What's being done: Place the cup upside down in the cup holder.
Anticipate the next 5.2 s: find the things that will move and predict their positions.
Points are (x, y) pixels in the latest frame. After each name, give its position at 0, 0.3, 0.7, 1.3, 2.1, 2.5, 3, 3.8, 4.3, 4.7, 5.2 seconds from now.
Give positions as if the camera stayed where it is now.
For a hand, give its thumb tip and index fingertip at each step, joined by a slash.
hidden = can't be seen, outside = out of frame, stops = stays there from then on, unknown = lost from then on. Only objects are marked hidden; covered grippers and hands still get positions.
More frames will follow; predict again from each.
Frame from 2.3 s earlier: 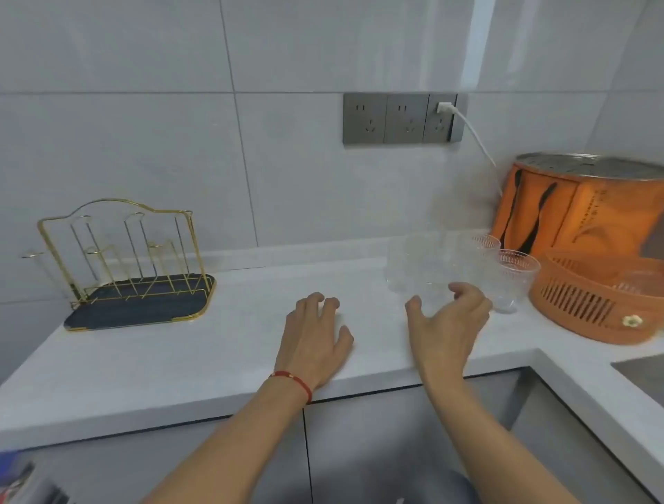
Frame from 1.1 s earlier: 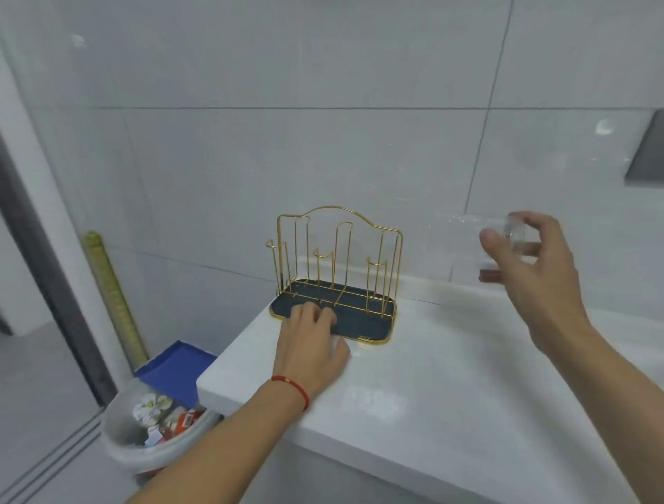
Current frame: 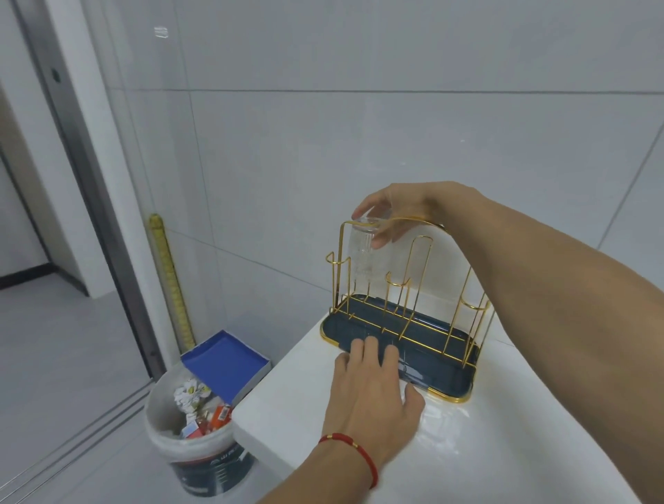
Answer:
clear ribbed glass cup: hidden hidden hidden outside outside (634, 436) (583, 191) (422, 247) (420, 263) (418, 269) (418, 269)
left hand: (409, 381)/(390, 355) (408, 381)/(393, 365) (423, 403)/(413, 378) outside outside (609, 423)/(570, 373) (438, 394)/(429, 379) (448, 397)/(429, 366) (446, 397)/(429, 369) (448, 410)/(439, 381) outside
right hand: (370, 248)/(353, 220) (403, 192)/(394, 191) outside outside outside outside (594, 169)/(618, 139) (432, 230)/(429, 218) (432, 261)/(414, 234) (590, 265)/(578, 226) outside

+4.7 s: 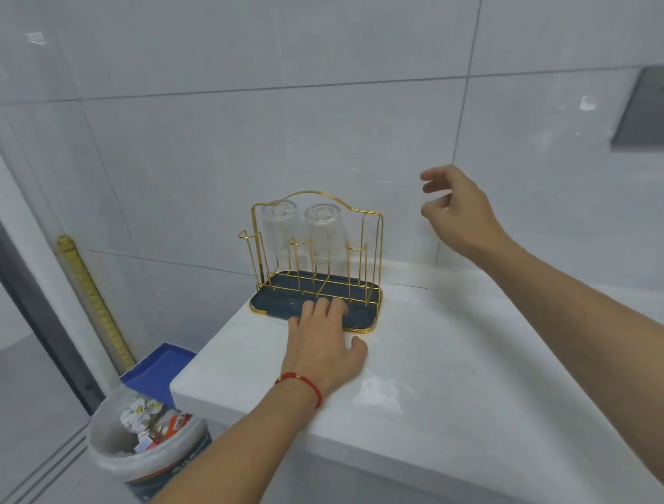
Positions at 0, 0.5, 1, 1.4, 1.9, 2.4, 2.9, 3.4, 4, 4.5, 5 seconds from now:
clear ribbed glass cup: outside outside outside (640, 365) (491, 321) (422, 190) (374, 214) (368, 236) stops
left hand: (355, 336)/(349, 318) (554, 389)/(544, 353) (601, 403)/(586, 363) outside/(593, 337) (452, 313)/(438, 300) (387, 347)/(373, 333) (385, 346)/(369, 323) (384, 347)/(369, 325) (448, 355)/(443, 329) (588, 394)/(565, 344) (594, 393)/(579, 345)
right hand: (432, 205)/(422, 178) (660, 411)/outside outside (610, 402)/outside (522, 314)/(516, 301) (425, 176)/(442, 146) (373, 210)/(371, 182) (373, 237)/(362, 208) (607, 327)/(585, 317) outside (662, 320)/outside

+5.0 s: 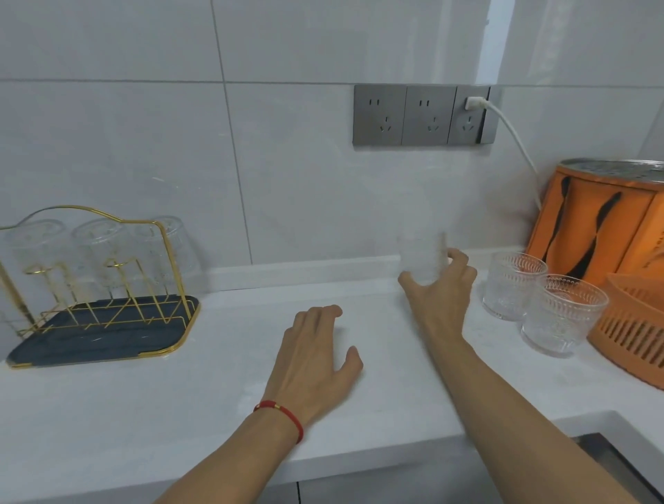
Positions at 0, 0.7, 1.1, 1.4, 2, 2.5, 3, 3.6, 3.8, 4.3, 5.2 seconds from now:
clear ribbed glass cup: (423, 257) (228, 329) (93, 280) outside (3, 301) (9, 299) stops
clear ribbed glass cup: (562, 315) (562, 315) (562, 315) (562, 315) (562, 315) (562, 315) (562, 315) (565, 307) (562, 308) (400, 334) (30, 243)
left hand: (352, 346)/(343, 310) (203, 328)/(205, 308) (104, 376)/(105, 350) (107, 380)/(108, 351) (109, 381)/(111, 353) (96, 380)/(107, 358) (356, 360)/(357, 327) (435, 371)/(423, 327) (436, 371)/(422, 327) (430, 349)/(371, 294) (141, 380)/(137, 347)
right hand: (403, 275)/(445, 253) (237, 327)/(241, 303) (81, 285)/(85, 230) outside outside (88, 299)/(67, 286) (410, 330)/(404, 308) (521, 319)/(596, 323) (522, 316)/(590, 327) (378, 373)/(409, 309) (49, 225)/(72, 184)

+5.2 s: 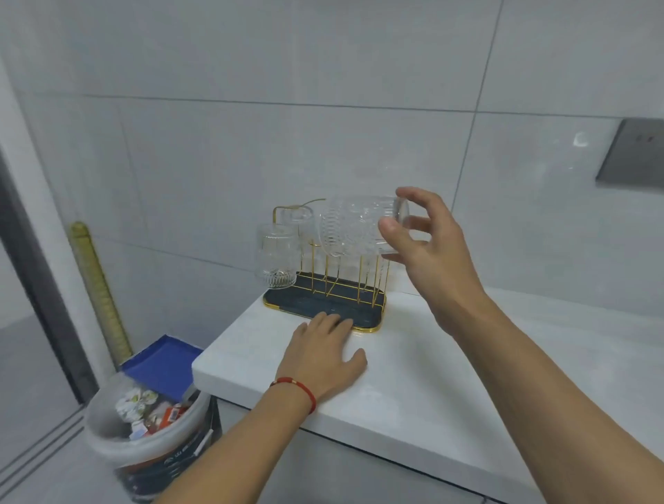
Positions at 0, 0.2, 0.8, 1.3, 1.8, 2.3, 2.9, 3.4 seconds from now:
clear ribbed glass cup: (361, 225) (325, 224) (316, 268) stops
clear ribbed glass cup: outside outside outside outside outside outside (444, 326) (389, 234)
left hand: (360, 346)/(350, 318) (359, 348)/(349, 319) (364, 356)/(361, 323) (440, 358)/(437, 321) (605, 403)/(589, 360) (621, 402)/(599, 351) (447, 314)/(448, 314) (393, 356)/(379, 339)
right hand: (382, 216)/(395, 188) (331, 209)/(336, 179) (308, 246)/(316, 232) (477, 320)/(467, 295) outside outside (491, 320)/(481, 313) (393, 228)/(407, 190)

